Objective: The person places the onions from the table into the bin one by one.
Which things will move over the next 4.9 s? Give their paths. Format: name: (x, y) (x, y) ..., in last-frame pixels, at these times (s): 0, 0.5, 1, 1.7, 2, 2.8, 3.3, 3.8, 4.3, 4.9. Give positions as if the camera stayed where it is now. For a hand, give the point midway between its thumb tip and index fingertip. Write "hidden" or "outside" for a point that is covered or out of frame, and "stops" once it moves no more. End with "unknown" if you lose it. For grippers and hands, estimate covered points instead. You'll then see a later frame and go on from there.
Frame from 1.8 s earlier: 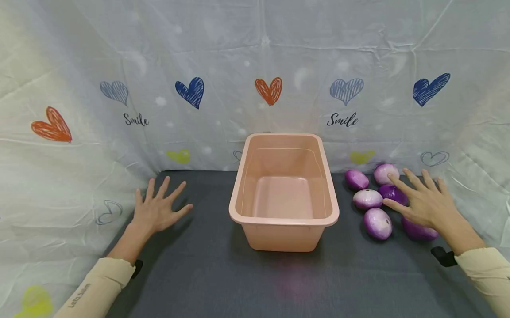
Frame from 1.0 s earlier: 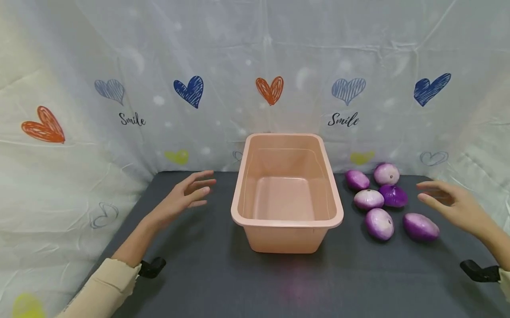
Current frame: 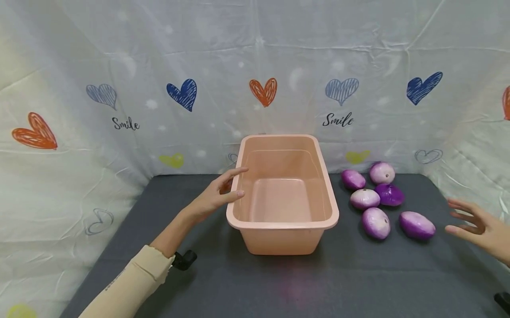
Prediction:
purple onion: (417, 225) (417, 225) (417, 224) (421, 214) (414, 200) (371, 172) (349, 163) (331, 160) (308, 161) (296, 220)
right hand: (423, 209) (406, 214) (395, 218) (399, 210) (393, 196) (354, 171) (333, 160) (315, 158) (293, 160) (298, 160)

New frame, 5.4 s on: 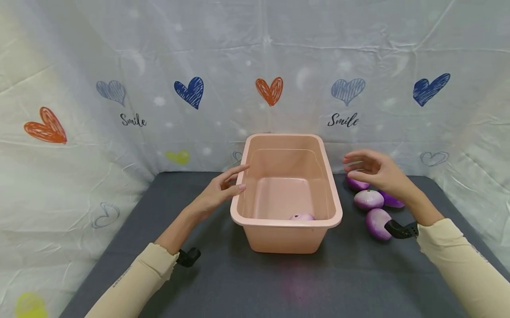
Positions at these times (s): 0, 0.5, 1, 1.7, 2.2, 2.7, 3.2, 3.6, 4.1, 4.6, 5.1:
purple and white onion: (379, 224) (379, 224) (379, 224) (379, 224) (381, 223) (382, 223) (387, 211) (385, 197) (376, 179) (356, 166) (334, 159)
right hand: (329, 166) (351, 176) (368, 186) (366, 212) (360, 218) (360, 217) (369, 206) (369, 192) (361, 174) (341, 160) (319, 155)

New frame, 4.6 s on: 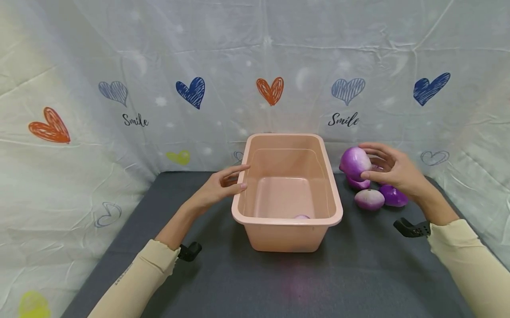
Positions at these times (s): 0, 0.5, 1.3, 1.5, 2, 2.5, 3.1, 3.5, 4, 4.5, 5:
purple and white onion: (355, 164) (333, 158) (293, 186) stops
right hand: (341, 160) (319, 154) (308, 156) (317, 158) (341, 165) (360, 175) (378, 186) (384, 190) (386, 191) (379, 191) (374, 191)

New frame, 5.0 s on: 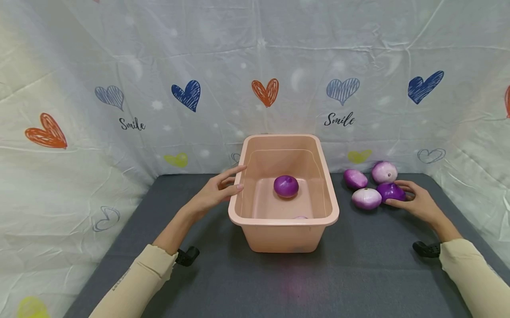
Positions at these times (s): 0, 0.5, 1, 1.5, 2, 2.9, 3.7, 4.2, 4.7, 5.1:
dark purple onion: (390, 193) (393, 194) (403, 192) (402, 184) (393, 178) (367, 164) (337, 158) (318, 155) (266, 194) (266, 194)
right hand: (371, 190) (373, 191) (385, 189) (386, 182) (378, 176) (353, 163) (324, 155) (304, 154) (293, 155) (306, 158)

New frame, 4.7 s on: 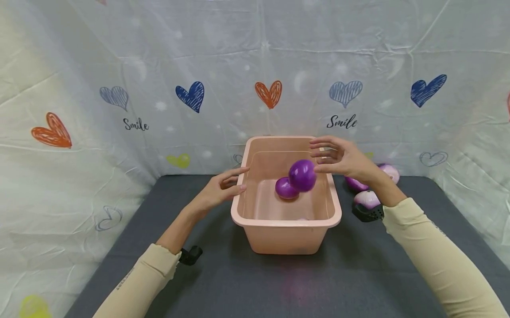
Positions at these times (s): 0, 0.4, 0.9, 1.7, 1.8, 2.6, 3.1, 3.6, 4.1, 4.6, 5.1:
right hand: (296, 157) (309, 159) (334, 164) (366, 176) (369, 177) (365, 187) (354, 190) (346, 195) (351, 192) (349, 192) (341, 196)

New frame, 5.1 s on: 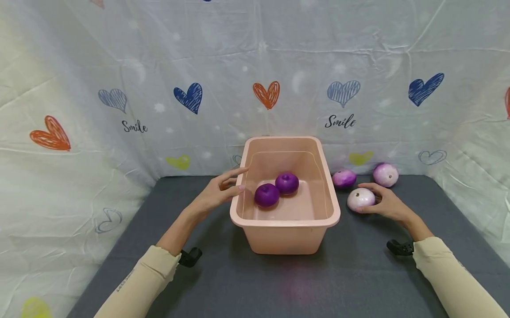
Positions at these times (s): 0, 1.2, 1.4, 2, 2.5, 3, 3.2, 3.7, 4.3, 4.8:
pale whitish-purple onion: (361, 201) (375, 176) (373, 172) (357, 159) (339, 155) (320, 156) (315, 156) (295, 201) stops
right hand: (340, 195) (354, 172) (352, 168) (336, 155) (319, 151) (300, 153) (295, 154) (306, 157) (335, 170) (349, 176)

